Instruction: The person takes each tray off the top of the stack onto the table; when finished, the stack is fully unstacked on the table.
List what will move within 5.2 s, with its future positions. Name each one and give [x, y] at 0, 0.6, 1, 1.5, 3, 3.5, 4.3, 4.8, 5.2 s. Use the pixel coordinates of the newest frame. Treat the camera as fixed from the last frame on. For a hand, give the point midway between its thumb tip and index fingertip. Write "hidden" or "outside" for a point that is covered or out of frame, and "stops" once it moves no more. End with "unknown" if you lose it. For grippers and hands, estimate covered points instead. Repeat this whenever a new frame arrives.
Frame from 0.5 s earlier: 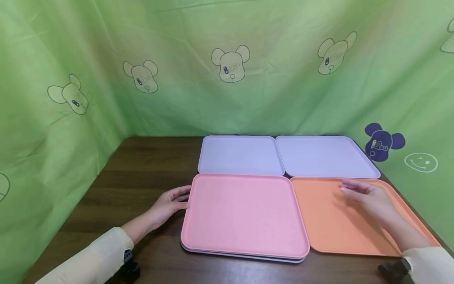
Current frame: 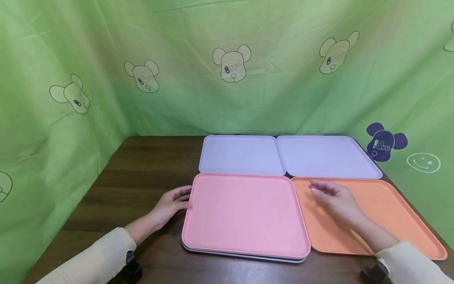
pink tray: [245, 213] [245, 213] [245, 212] [243, 212] [235, 209] [231, 207] [225, 205] [220, 202] [210, 195]
left hand: [205, 195] [206, 196] [205, 198] [204, 196] [195, 197] [191, 192] [185, 189] [181, 186] [173, 182]
right hand: [323, 185] [312, 190] [307, 191] [307, 192] [305, 195] stops

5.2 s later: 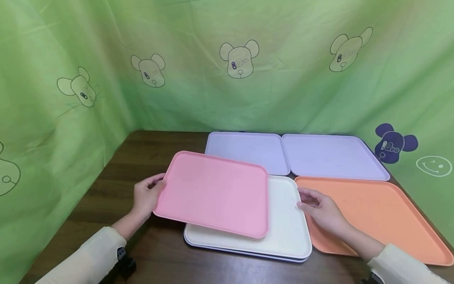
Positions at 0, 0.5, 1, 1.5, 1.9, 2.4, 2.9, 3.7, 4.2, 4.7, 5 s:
pink tray: [214, 192] [192, 173] [168, 164] [152, 168] [149, 170] [152, 173] [154, 173] stops
left hand: [177, 178] [156, 168] [132, 163] [117, 165] [114, 165] [115, 164] [121, 168] [127, 174] [129, 178] [129, 183] [127, 185]

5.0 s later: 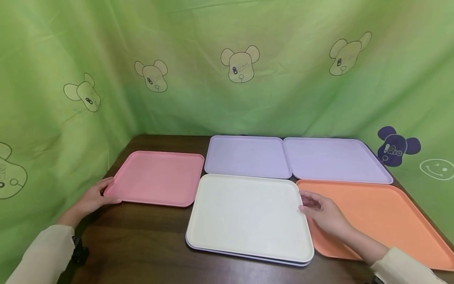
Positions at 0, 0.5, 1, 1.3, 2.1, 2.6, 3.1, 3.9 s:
pink tray: [158, 177] [160, 176] [162, 171] [164, 166] [168, 158] [169, 156] stops
left hand: [130, 188] [130, 187] [132, 184] [135, 181] [141, 172] [142, 169] stops

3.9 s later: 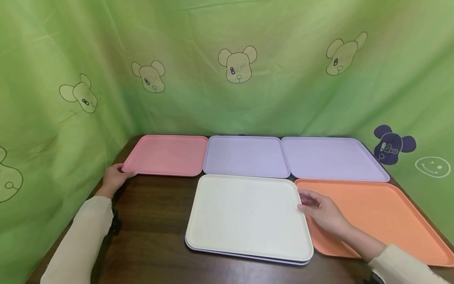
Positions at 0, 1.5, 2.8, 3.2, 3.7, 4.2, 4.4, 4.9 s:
white tray: [248, 215] [248, 215] [248, 215] [247, 215] [244, 215] [234, 211] [227, 210] [208, 208]
left hand: [142, 169] [170, 170] [211, 198] [208, 196] [205, 193] [196, 190] [191, 190] [174, 185]

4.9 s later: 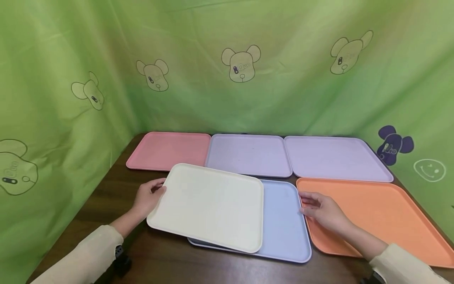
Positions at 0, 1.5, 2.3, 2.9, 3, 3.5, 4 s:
white tray: [211, 205] [154, 199] [147, 202] [147, 204] [148, 205] [148, 206] hidden
left hand: [178, 183] [124, 184] [118, 185] [121, 188] stops

